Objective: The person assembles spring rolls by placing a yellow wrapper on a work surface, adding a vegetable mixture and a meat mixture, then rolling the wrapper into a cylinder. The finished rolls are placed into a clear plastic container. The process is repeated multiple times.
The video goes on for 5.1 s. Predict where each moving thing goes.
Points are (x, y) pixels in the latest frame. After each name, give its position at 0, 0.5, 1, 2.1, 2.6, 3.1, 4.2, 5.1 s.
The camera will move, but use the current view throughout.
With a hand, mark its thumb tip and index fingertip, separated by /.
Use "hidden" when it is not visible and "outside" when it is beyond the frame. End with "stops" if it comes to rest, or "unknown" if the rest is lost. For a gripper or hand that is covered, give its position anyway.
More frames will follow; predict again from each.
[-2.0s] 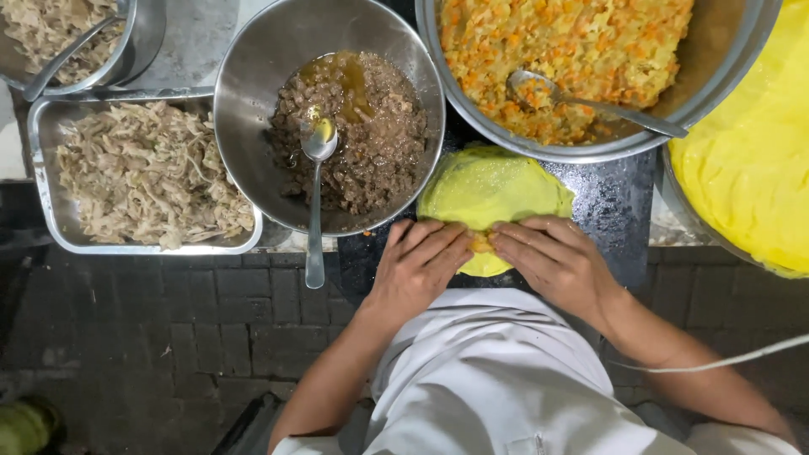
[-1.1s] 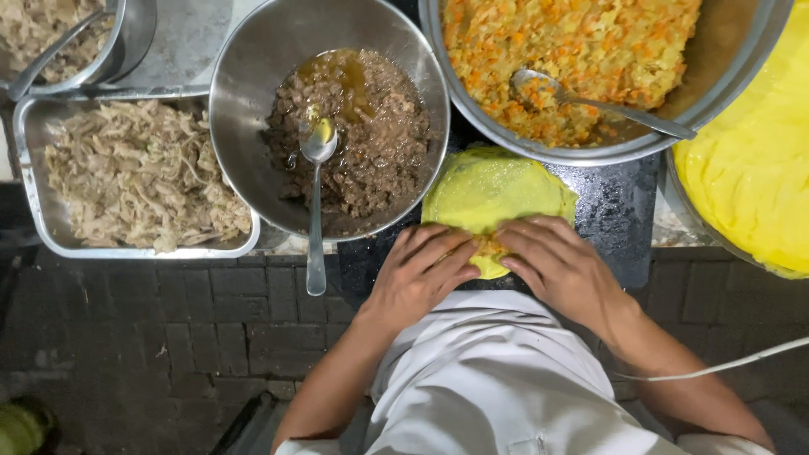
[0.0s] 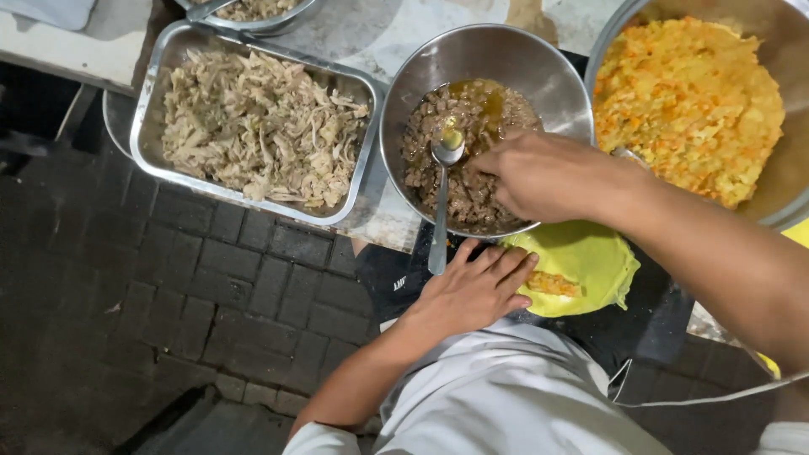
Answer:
pinch of minced meat: hidden hidden (495, 223) (507, 206) (559, 271) (577, 272) (549, 270) (571, 272)
left hand: (534, 305)/(533, 260) (520, 289)/(513, 238) (516, 281)/(510, 236) (522, 275)/(517, 238) (551, 278)/(561, 258) (564, 269)/(581, 271) (547, 276)/(558, 262) (556, 267)/(565, 270)
right hand: (515, 190)/(486, 175) (502, 216)/(496, 216) (512, 231)/(524, 234) (519, 210)/(496, 201) (559, 284)/(557, 263) (595, 283)/(582, 265) (541, 279)/(546, 269) (594, 284)/(591, 273)

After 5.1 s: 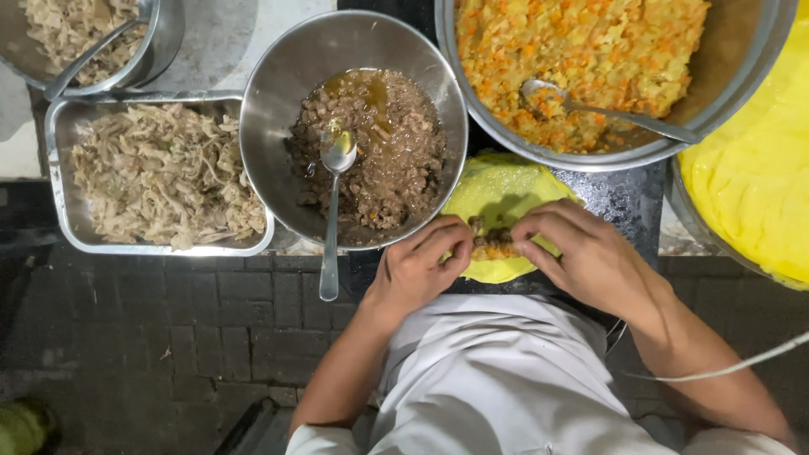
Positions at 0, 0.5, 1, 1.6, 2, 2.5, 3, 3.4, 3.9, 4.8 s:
pinch of minced meat: (492, 236) (494, 237) (504, 237) (487, 239) (487, 239) (487, 239) (487, 239) (496, 238) (508, 237) (495, 238)
left hand: (471, 237)/(478, 239) (471, 250)/(482, 229) (464, 250)/(492, 226) (444, 244)/(451, 228) (463, 251)/(470, 241) (447, 255)/(434, 230) (441, 250)/(433, 214) (485, 256)/(497, 240) (508, 256)/(511, 242) (488, 276)/(484, 270)
right hand: (520, 242)/(513, 232) (517, 238)/(503, 224) (537, 243)/(514, 227) (535, 231)/(520, 211) (511, 233)/(498, 222) (424, 196)/(441, 201) (425, 208)/(413, 197) (511, 246)/(498, 224) (529, 238)/(516, 230) (517, 282)/(519, 271)

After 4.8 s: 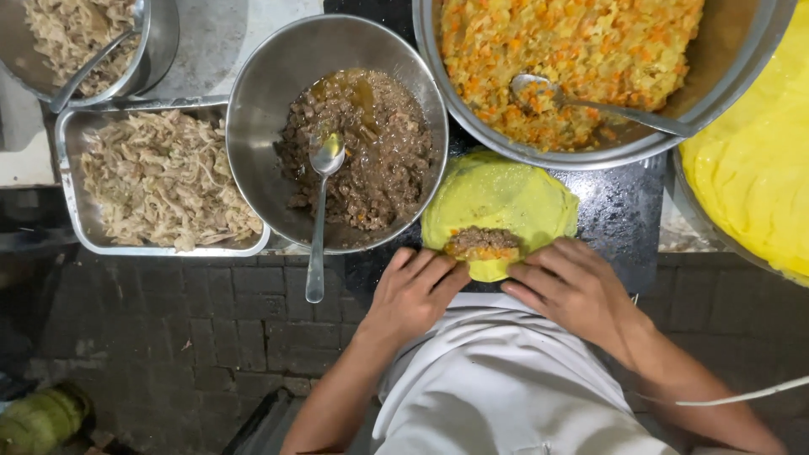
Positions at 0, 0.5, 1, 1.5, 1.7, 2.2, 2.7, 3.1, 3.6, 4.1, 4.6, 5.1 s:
yellow spring roll wrapper: (498, 215) (493, 214) (502, 207) (507, 204) (505, 200) (503, 207) (498, 208) (491, 202) (494, 201) (502, 196) (495, 202) (496, 187)
left hand: (472, 279)/(469, 272) (467, 275)/(467, 267) (474, 235)/(477, 227) (480, 221)/(480, 209) (480, 239)/(484, 218) (453, 253)/(451, 227) (431, 246)/(434, 236) (476, 260)/(490, 243) (469, 239)/(489, 211) (475, 229)/(479, 176) (482, 233)/(488, 207) (492, 219)/(489, 190)
right hand: (503, 284)/(505, 273) (488, 275)/(491, 266) (493, 255)/(512, 223) (485, 253)/(480, 237) (490, 245)/(485, 227) (523, 254)/(523, 232) (539, 249)/(536, 242) (496, 254)/(493, 228) (496, 242)/(498, 212) (517, 214)/(546, 177) (507, 234)/(508, 211) (520, 190)/(530, 172)

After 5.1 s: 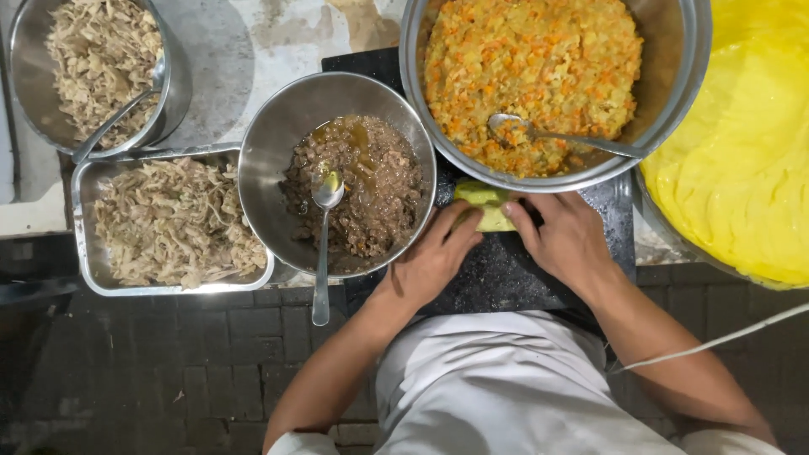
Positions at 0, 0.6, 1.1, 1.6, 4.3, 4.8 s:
yellow spring roll wrapper: (487, 210) (495, 230) (493, 235) (487, 232) outside outside
right hand: (509, 211)/(516, 195) (509, 248)/(504, 228) (514, 220)/(514, 206) (501, 242)/(486, 224) outside outside

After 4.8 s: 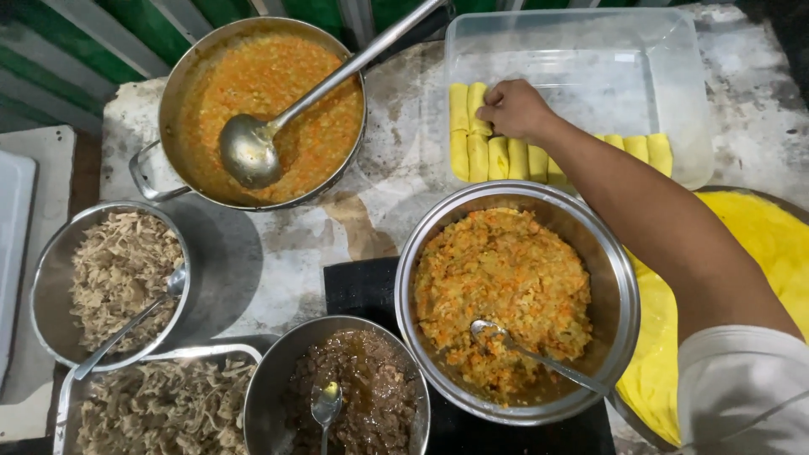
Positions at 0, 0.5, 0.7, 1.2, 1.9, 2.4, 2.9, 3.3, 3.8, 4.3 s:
yellow spring roll wrapper: hidden hidden hidden hidden (687, 323) (687, 323) (706, 318) (720, 309) (694, 284) (676, 315)
right hand: (478, 110)/(486, 113) (718, 357)/(610, 355) outside outside/(753, 449) (715, 286)/(712, 258) (734, 323)/(735, 311) (752, 317)/(746, 305) (755, 308)/(751, 277) (731, 274)/(730, 262) (724, 271)/(715, 263)

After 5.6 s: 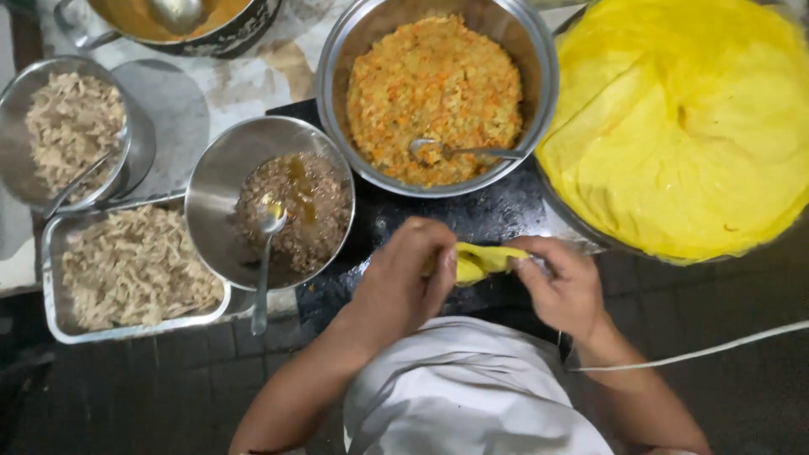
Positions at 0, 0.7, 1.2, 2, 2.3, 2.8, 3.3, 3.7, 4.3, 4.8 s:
yellow spring roll wrapper: (478, 262) (442, 258) (437, 251) stops
metal spoon: (465, 150) (465, 150) (465, 150) (428, 96) (421, 128) (431, 129) (466, 272) (471, 276) (474, 276) (487, 283)
scoop of orange vegetable filling: hidden hidden hidden (395, 104) (391, 118) (390, 127) (431, 265) (441, 259) (444, 257) (447, 264)
left hand: (452, 251)/(455, 246) (383, 243)/(385, 238) (413, 288)/(405, 262) (391, 290)/(380, 276) (392, 288)/(380, 274) (386, 288)/(378, 274) (415, 280)/(415, 265) (428, 271)/(438, 257) (442, 273)/(442, 267) (429, 286)/(436, 280)
right hand: (514, 260)/(509, 245) (450, 202)/(449, 194) (488, 230)/(493, 213) (471, 120)/(437, 97) (444, 135)/(416, 134) (451, 140)/(442, 133) (487, 285)/(471, 268) (480, 290)/(474, 288) (493, 290)/(483, 287) (507, 293)/(497, 289)

